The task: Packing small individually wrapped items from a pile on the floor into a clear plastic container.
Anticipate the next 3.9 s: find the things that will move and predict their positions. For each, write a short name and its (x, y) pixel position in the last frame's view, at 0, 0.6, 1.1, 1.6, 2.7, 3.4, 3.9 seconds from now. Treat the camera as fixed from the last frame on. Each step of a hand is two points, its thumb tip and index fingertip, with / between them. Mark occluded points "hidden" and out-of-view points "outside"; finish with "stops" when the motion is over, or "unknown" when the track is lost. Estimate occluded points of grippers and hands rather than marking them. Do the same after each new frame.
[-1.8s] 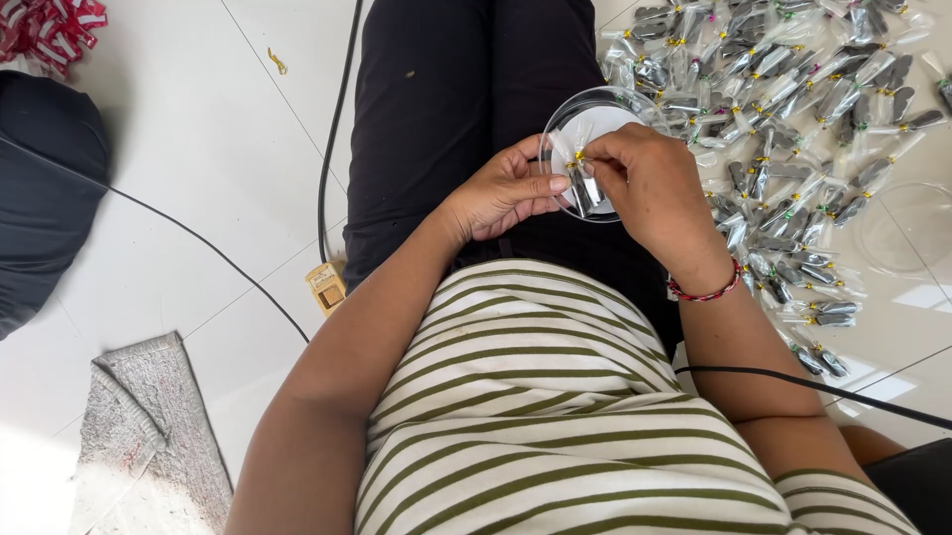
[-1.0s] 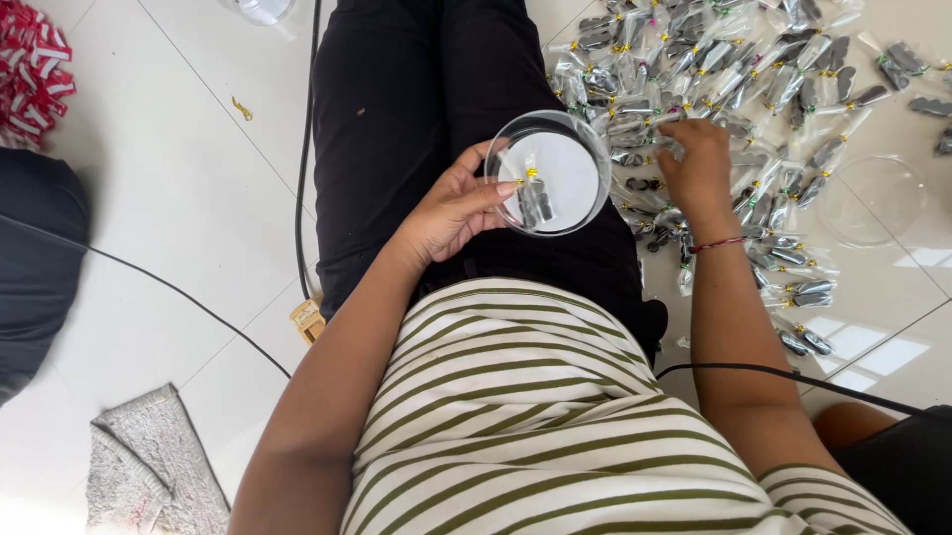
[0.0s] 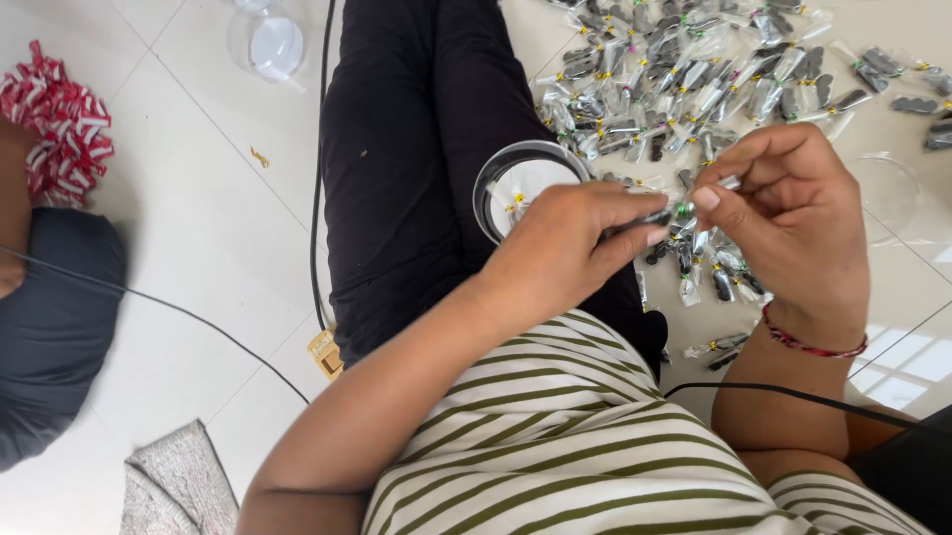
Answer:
dark item in clear wrapper: (669, 215) (646, 229) (621, 234) (620, 232) (595, 226) (591, 228) (583, 233)
green twist tie: (683, 210) (655, 210) (627, 231) (625, 220) (622, 217) (624, 236) (631, 227)
left hand: (654, 238)/(662, 209) (642, 240)/(653, 212) (611, 248)/(611, 236) (611, 257)/(615, 237) (595, 206)/(627, 209) (607, 229)/(602, 219) (584, 214)/(600, 189)
right hand: (703, 194)/(738, 155) (673, 218)/(708, 203) (646, 216)/(665, 210) (633, 232)/(638, 223) (642, 238)/(669, 220) (636, 247)/(657, 231) (649, 237)/(676, 227)

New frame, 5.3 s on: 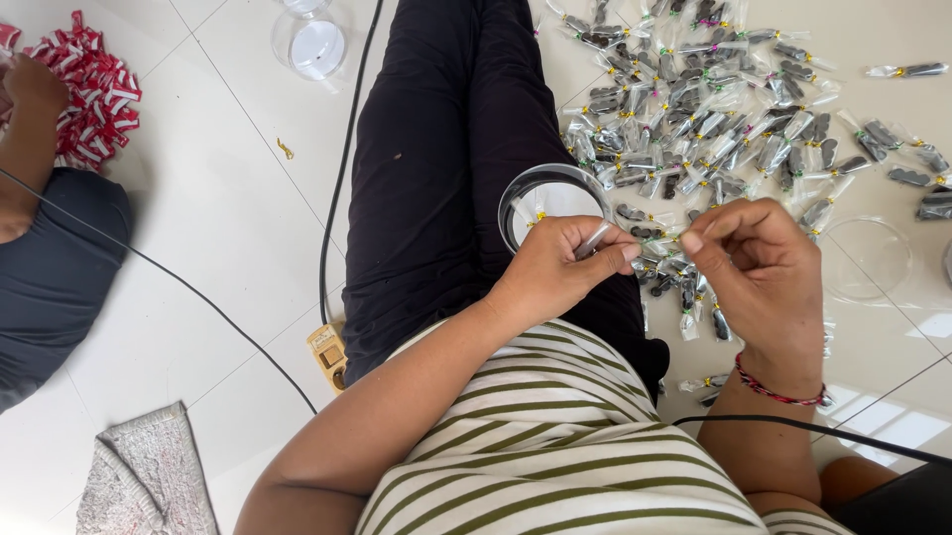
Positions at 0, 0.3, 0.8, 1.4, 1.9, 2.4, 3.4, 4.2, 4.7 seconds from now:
dark item in clear wrapper: (592, 241) (581, 231) (618, 253) (596, 249) (572, 232) (589, 243) (618, 263) (628, 272) (600, 255)
green twist tie: (669, 238) (648, 207) (663, 216) (632, 231) (667, 211) (641, 234) (657, 237) (677, 239) (653, 214)
left hand: (631, 255)/(635, 256) (621, 232)/(628, 232) (623, 255)/(630, 255) (626, 250)/(626, 253) (625, 219)/(615, 240) (626, 249)/(633, 248) (630, 259)/(637, 266) (633, 276)/(639, 285) (634, 257)/(631, 259)
right hand: (689, 245)/(715, 239) (647, 229)/(646, 208) (665, 221)/(653, 228) (846, 186)/(759, 186) (699, 211)/(708, 208) (667, 221)/(648, 208) (674, 219)/(665, 223) (723, 204)/(711, 200) (678, 223)/(672, 193)

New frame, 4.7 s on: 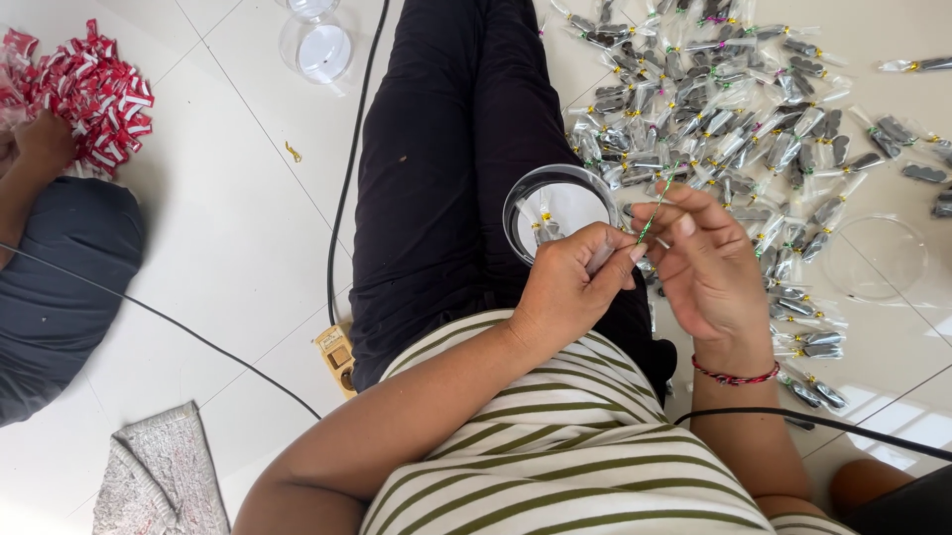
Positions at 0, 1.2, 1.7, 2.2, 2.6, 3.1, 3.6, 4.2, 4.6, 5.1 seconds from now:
dark item in clear wrapper: (601, 257) (630, 251) (625, 260) (623, 254) (617, 250) (617, 250) (617, 243) (616, 240) (617, 238) (624, 228)
green twist tie: (653, 215) (632, 248) (636, 242) (632, 242) (627, 242) (624, 246) (617, 243) (614, 243) (617, 238) (625, 229)
left hand: (635, 258)/(632, 260) (629, 265)/(626, 240) (624, 250)/(632, 239) (617, 236)/(629, 237) (615, 225)/(624, 232) (621, 229)/(624, 226) (610, 224)/(599, 211) (610, 228)/(594, 208) (601, 216)/(602, 208) (618, 227)/(622, 224)
right hand: (679, 223)/(672, 194) (655, 257)/(652, 257) (647, 250)/(650, 253) (650, 248)/(647, 242) (633, 238)/(630, 243) (629, 241)/(637, 234) (626, 241)/(632, 242) (616, 240)/(615, 238) (620, 240)/(615, 244) (631, 228)/(633, 235)

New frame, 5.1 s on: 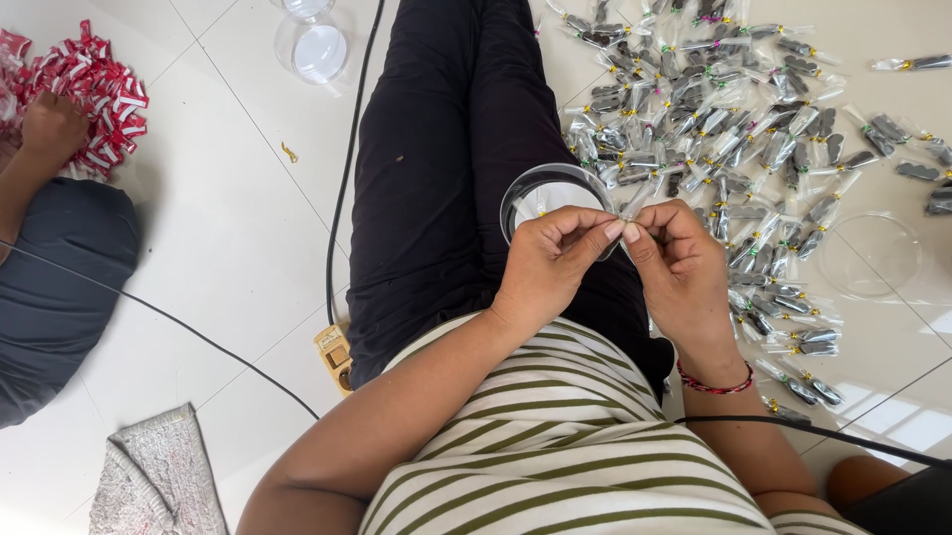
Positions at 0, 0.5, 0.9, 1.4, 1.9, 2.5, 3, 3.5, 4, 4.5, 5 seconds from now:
dark item in clear wrapper: (620, 226) (612, 228) (616, 242) (616, 241) (618, 240) (620, 252) (633, 229) (611, 221) (612, 215) (611, 224) (604, 253)
green twist tie: (622, 227) (618, 226) (622, 231) (627, 232) (628, 234) (654, 243) (657, 241) (636, 235) (634, 242) (635, 235) (642, 246)
left hand: (615, 225)/(618, 222) (603, 222)/(611, 226) (612, 228)/(620, 232) (613, 220)/(623, 227) (612, 224)/(624, 226) (619, 236)/(625, 239) (619, 232)/(623, 234) (597, 214)/(605, 227) (596, 212)/(605, 227) (602, 217)/(609, 228) (610, 236)/(605, 217)
right hand: (628, 225)/(630, 232) (635, 239)/(633, 240) (637, 232)/(632, 240) (630, 234)/(628, 226) (645, 235)/(637, 225) (631, 248)/(643, 243) (630, 233)/(636, 230) (621, 225)/(616, 239) (618, 230)/(610, 244) (614, 224)/(618, 221) (614, 238)/(624, 229)

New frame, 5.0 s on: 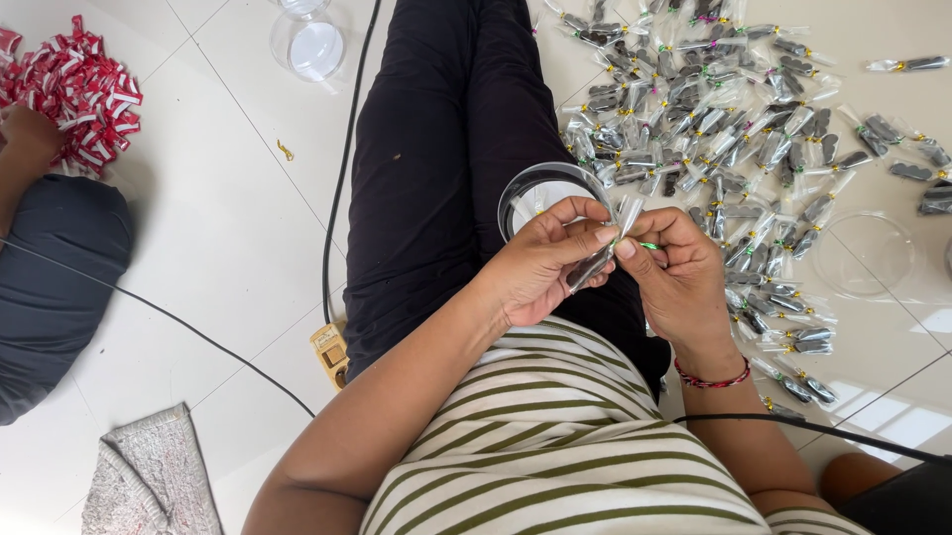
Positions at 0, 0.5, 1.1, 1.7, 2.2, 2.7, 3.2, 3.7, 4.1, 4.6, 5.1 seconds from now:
dark item in clear wrapper: (602, 253) (607, 247) (620, 252) (623, 270) (627, 277) (624, 255) (617, 263) (606, 271) (602, 277) (603, 275) (611, 276)
green twist tie: (640, 245) (638, 245) (631, 247) (635, 259) (636, 268) (626, 251) (621, 249) (613, 253) (613, 255) (615, 252) (620, 259)
left hand: (608, 236)/(603, 216) (616, 227)/(599, 229) (627, 259)/(621, 239) (626, 266)/(632, 254) (623, 268)/(626, 257) (623, 263)/(623, 235) (616, 258)/(619, 237) (606, 254)/(610, 242) (605, 257)/(611, 249) (606, 256)/(608, 251) (622, 266)/(615, 250)
right hand: (612, 237)/(622, 228) (617, 236)/(619, 237) (634, 246)/(637, 252) (642, 269)/(642, 271) (644, 273)/(644, 271) (627, 249)/(635, 251) (624, 257)/(631, 255) (619, 258)/(620, 259) (624, 265)/(620, 262) (624, 263)/(620, 257) (627, 267)/(625, 271)

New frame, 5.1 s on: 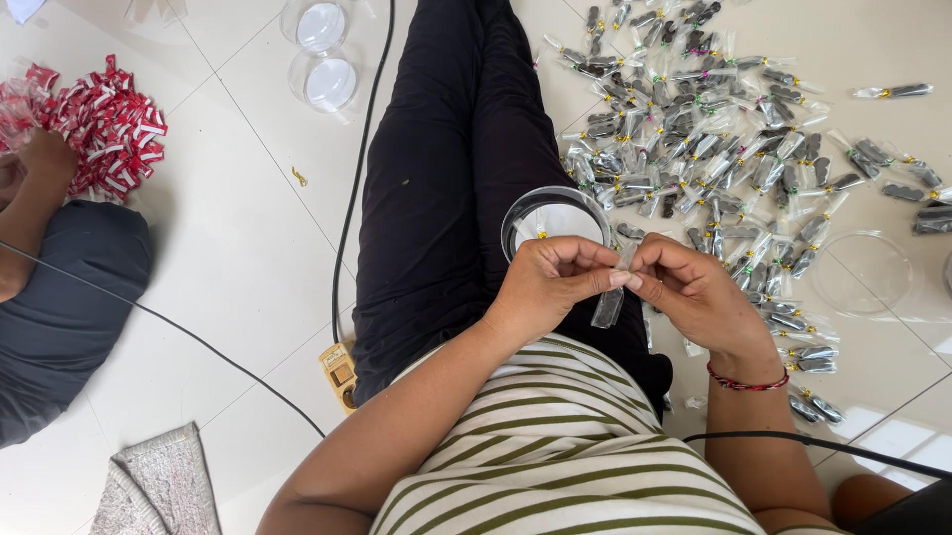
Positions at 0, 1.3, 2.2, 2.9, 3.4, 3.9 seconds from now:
dark item in clear wrapper: (613, 290) (614, 308) (611, 277) (619, 262) (614, 265) (611, 263)
green twist tie: (622, 273) (623, 301) (622, 272) (620, 258) stops
left hand: (623, 280)/(617, 265) (619, 300)/(595, 265) (619, 280)/(611, 264) (613, 259)/(622, 250) (612, 267)/(616, 251) (604, 263)/(612, 255)
right hand: (628, 280)/(627, 285) (624, 305)/(627, 306) (626, 275)/(631, 287) (621, 263)/(622, 273) (615, 263)/(622, 271) (617, 271)/(621, 272)

